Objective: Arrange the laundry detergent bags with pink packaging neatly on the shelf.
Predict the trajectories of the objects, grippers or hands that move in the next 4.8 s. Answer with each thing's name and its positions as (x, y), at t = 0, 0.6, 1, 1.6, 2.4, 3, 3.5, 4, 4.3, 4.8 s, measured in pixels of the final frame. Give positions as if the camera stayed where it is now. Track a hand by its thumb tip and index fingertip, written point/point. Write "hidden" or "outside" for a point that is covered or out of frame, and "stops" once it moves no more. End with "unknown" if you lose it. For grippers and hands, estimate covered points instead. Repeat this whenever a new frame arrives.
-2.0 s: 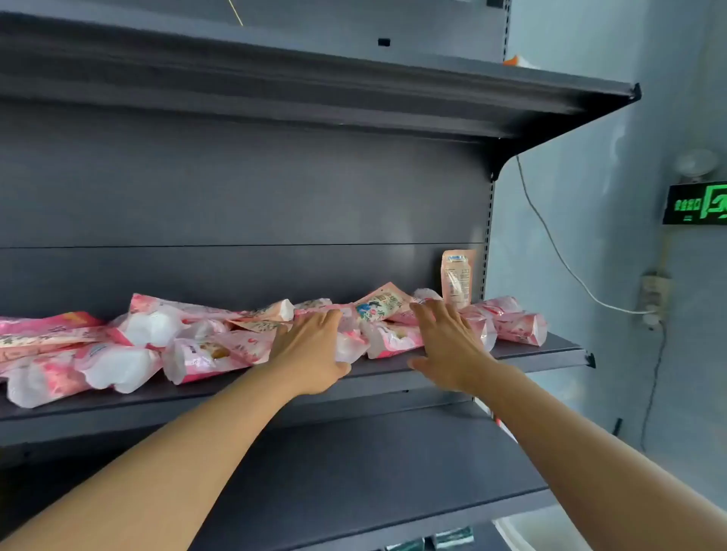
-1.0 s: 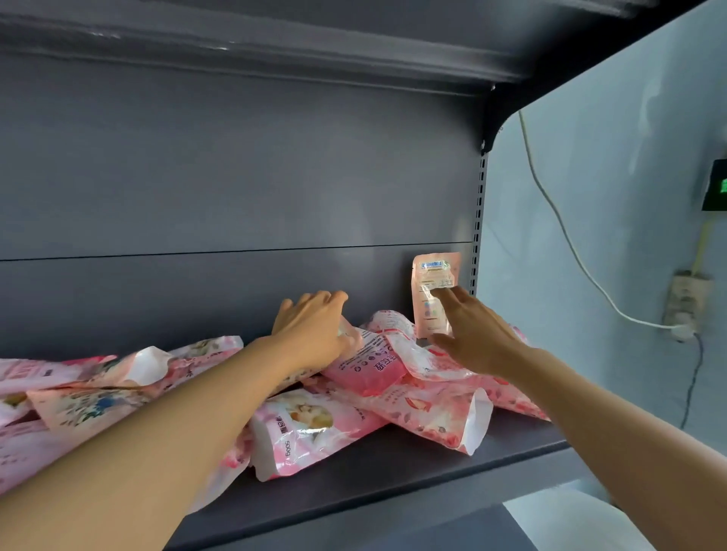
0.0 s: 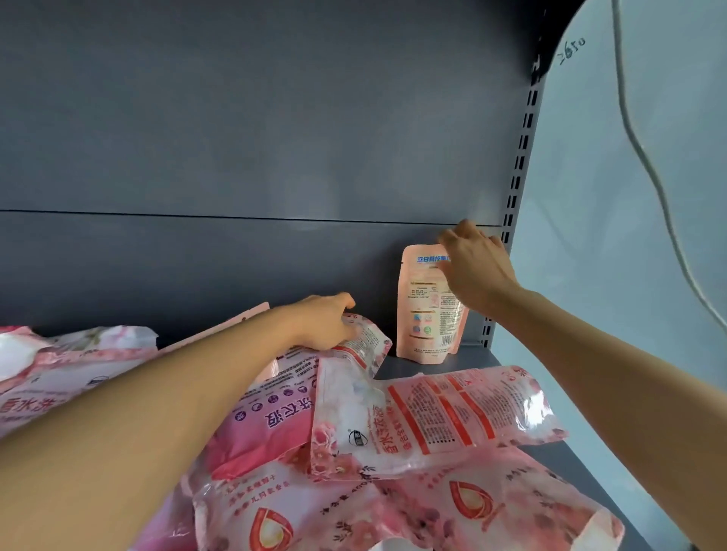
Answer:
pale pink floral detergent pouch: (361, 345) (353, 337) (342, 301) (320, 262) (322, 226) (323, 277) (336, 269) (341, 283) stops
pale pink floral detergent pouch: (432, 418) (432, 418) (432, 418) (432, 418) (432, 418) (432, 418) (432, 418) (432, 418) (432, 418) (445, 396)
left hand: (359, 328)/(355, 302) (357, 302)/(366, 311) (342, 235)/(350, 247) (283, 203)/(287, 152) (261, 218)/(265, 211) (318, 177)/(307, 201) (311, 172)/(306, 200) (319, 195)/(316, 220) (312, 252)/(284, 202) (316, 404)/(352, 367)
right hand: (444, 256)/(438, 233) (447, 267)/(441, 216) (370, 309)/(370, 310) (348, 225)/(333, 236) (381, 230)/(370, 221) (386, 229)/(372, 228) (395, 225)/(386, 236) (405, 246)/(393, 256) (391, 295)/(396, 262) (367, 445)/(378, 406)

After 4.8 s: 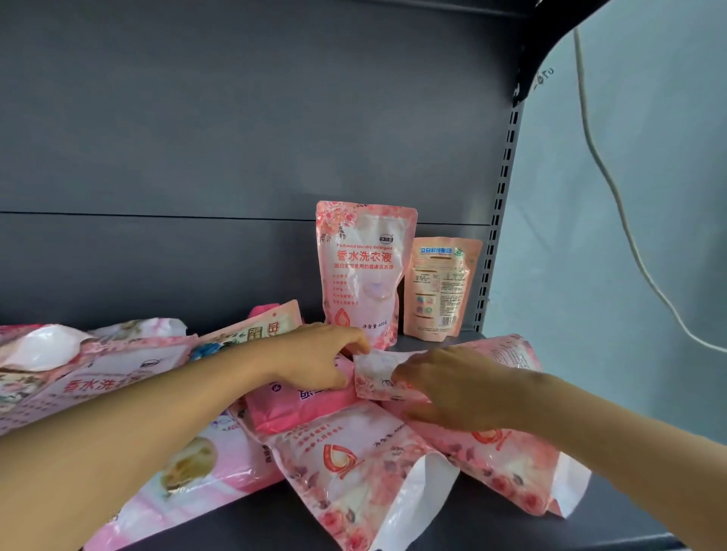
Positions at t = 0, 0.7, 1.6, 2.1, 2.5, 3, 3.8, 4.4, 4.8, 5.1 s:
pale pink floral detergent pouch: (454, 366) (477, 274) (479, 285) (479, 285) (479, 285) (479, 285) (479, 285) (479, 285) hidden hidden
pale pink floral detergent pouch: (505, 454) (505, 454) (505, 454) (486, 437) (508, 383) (488, 309) (484, 298) stops
small peach illustrated pouch: (248, 333) (248, 333) (248, 333) (248, 333) (248, 333) (248, 333) (248, 333) (225, 358) (248, 304) (336, 283)
left hand: (346, 378)/(372, 347) (437, 298)/(424, 275) (424, 346)/(406, 317) (374, 377)/(371, 377) (409, 295)/(408, 306) (453, 212)/(460, 220) (361, 291)/(357, 259) (184, 364)/(194, 321) (230, 349)/(240, 312) (239, 381)/(292, 334)
right hand: (396, 406)/(399, 377) (509, 229)/(493, 232) (507, 293)/(516, 274) (460, 373)/(463, 380) (499, 303)/(485, 305) (530, 285)/(508, 274) (465, 289)/(472, 226) (281, 354)/(286, 356) (320, 278)/(314, 272) (399, 231)/(388, 232)

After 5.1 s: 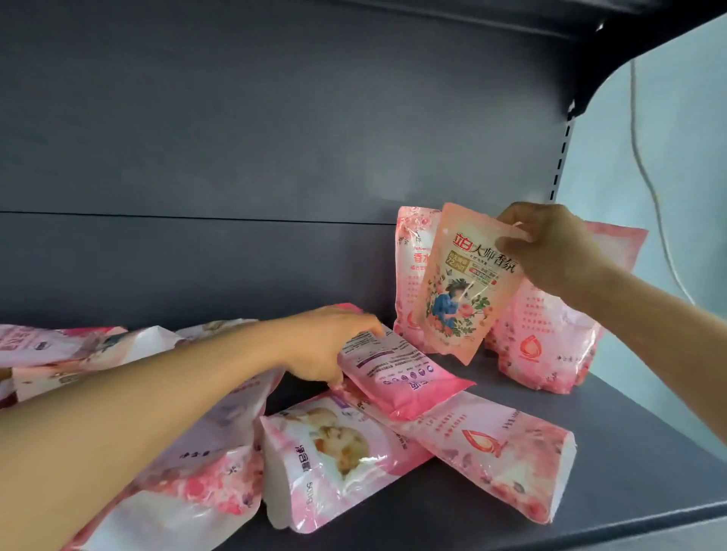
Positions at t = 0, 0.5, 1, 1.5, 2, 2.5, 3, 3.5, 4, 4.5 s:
small peach illustrated pouch: (468, 283) (493, 318) (507, 320) stops
hot pink baby detergent pouch: (395, 370) (409, 361) (410, 343) (375, 286) (356, 283) stops
pale pink floral detergent pouch: (483, 445) (483, 445) (483, 445) (483, 445) (483, 445) (483, 445) (460, 431) (488, 384) (577, 329) (603, 331)
left hand: (344, 376)/(385, 331) (386, 373)/(394, 368) (386, 309)/(385, 320) (336, 228)/(341, 245) (312, 236)/(318, 255) (334, 308)/(313, 278) (348, 382)/(349, 364) (413, 276)/(421, 272) (457, 314)/(448, 309) (378, 369)/(355, 364)
right hand: (499, 235)/(492, 236) (515, 265)/(498, 264) (473, 319)/(458, 280) (443, 228)/(434, 247) (404, 213)/(407, 237) (427, 268)/(424, 255) (453, 388)/(446, 383) (474, 302)/(458, 310) (622, 257)/(604, 260) (664, 272)/(648, 267)

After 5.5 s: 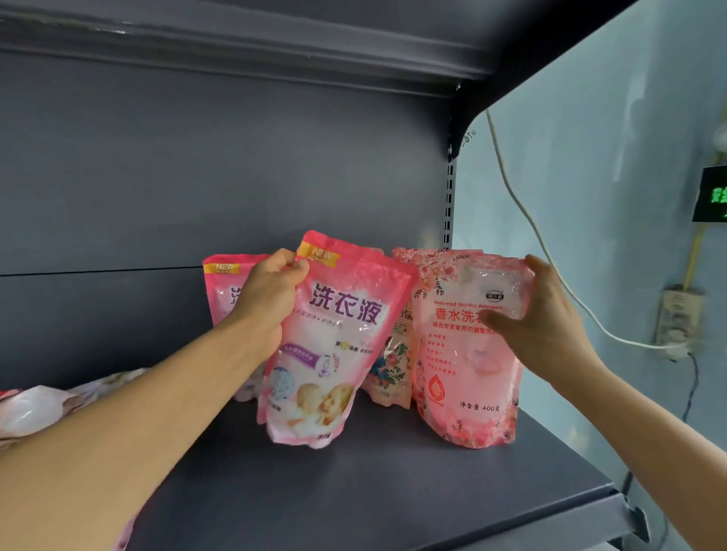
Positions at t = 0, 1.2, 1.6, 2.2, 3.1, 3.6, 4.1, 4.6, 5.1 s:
hot pink baby detergent pouch: (332, 339) (365, 338) (321, 302) stops
pale pink floral detergent pouch: (115, 511) (115, 511) (115, 511) (147, 486) (249, 444) (308, 360) (287, 349) (262, 340) (262, 340)
small peach illustrated pouch: (32, 411) (32, 411) (32, 411) (32, 411) (32, 411) (32, 411) (26, 409) (78, 378) (208, 447)
left hand: (308, 260)/(313, 272) (375, 421)/(333, 360) (357, 427)/(327, 358) (88, 464)/(97, 418) outside outside/(50, 382) outside/(49, 386) (19, 394)/(74, 339) (105, 523)/(153, 522)
right hand: (479, 312)/(523, 253) (469, 397)/(515, 310) (459, 404)/(478, 323) (202, 437)/(215, 405) (200, 363)/(196, 358) (314, 285)/(298, 286) (306, 286)/(297, 294) (231, 353)/(245, 330) (234, 408)/(217, 412)

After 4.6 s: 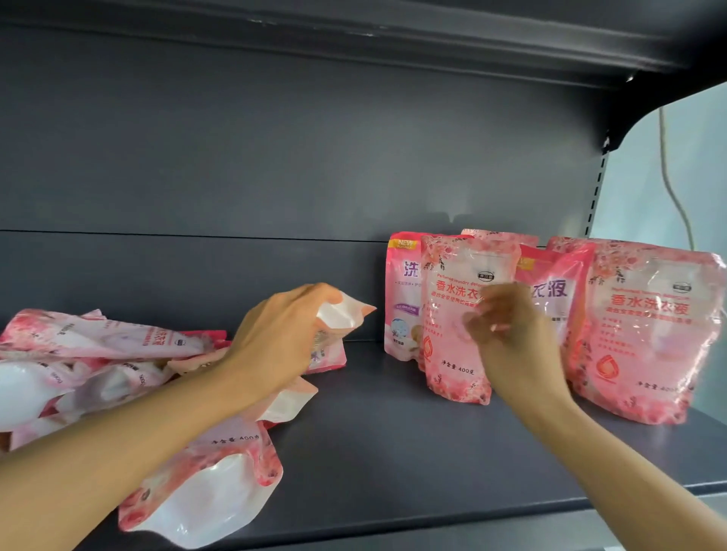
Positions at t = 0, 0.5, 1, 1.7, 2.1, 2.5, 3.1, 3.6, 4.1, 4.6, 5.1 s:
small peach illustrated pouch: (332, 322) (445, 387) (574, 336) (557, 350) stops
small peach illustrated pouch: (282, 400) (282, 400) (282, 400) (282, 400) (282, 400) (264, 383) (367, 353) (373, 395) (421, 354) (531, 346) (547, 368)
hot pink baby detergent pouch: (324, 358) (324, 358) (324, 358) (324, 358) (324, 358) (324, 358) (276, 355) (294, 348) (293, 339) (294, 323) (368, 341)
left hand: (304, 328)/(337, 290) (445, 422)/(475, 427) (398, 389)/(416, 352) (291, 367)/(296, 341) (242, 365)/(233, 346) (232, 362)/(229, 353) (224, 367)/(245, 344) (248, 371)/(268, 336) (247, 324)/(268, 324) (292, 252)/(308, 263) (418, 271)/(413, 274)
right hand: (467, 313)/(475, 296) (455, 360)/(432, 363) (598, 312)/(591, 303) (572, 352)/(641, 287) (372, 387)/(371, 350) (291, 358)/(292, 367) (391, 341)/(388, 335) (366, 357)/(366, 363) (443, 330)/(423, 323) (566, 324)/(553, 327) (583, 359)/(585, 353)

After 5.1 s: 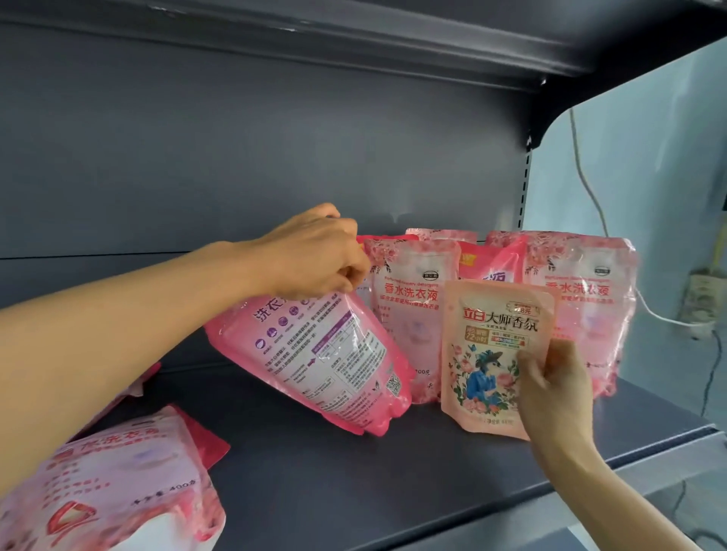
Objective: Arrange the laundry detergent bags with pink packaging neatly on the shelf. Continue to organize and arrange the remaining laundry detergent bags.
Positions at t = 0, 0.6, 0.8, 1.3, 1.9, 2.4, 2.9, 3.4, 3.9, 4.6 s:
small peach illustrated pouch: (495, 359) (488, 346) stops
hot pink baby detergent pouch: (316, 354) (345, 359) (348, 345) (519, 370) (636, 339) (611, 332) (663, 351) hidden hidden hidden
pale pink floral detergent pouch: (119, 489) (119, 489) (119, 489) (119, 489) (119, 489) (119, 489) (119, 489) (119, 489) (163, 502) (282, 348)
left hand: (363, 276)/(358, 279) (391, 285)/(391, 288) (368, 272)/(389, 230) (452, 299)/(451, 273) (494, 398)/(489, 365) (490, 416)/(477, 379) (382, 440)/(372, 392) (13, 516)/(36, 460) outside/(57, 472) (133, 431)/(141, 416)
right hand: (526, 348)/(527, 341) (366, 318)/(385, 347) (375, 313)/(392, 350) (572, 336)/(545, 344) (673, 326)/(659, 329) (610, 353)/(637, 320) (465, 426)/(448, 384) (189, 453)/(192, 422) (170, 432)/(185, 455) (319, 309)/(313, 295)

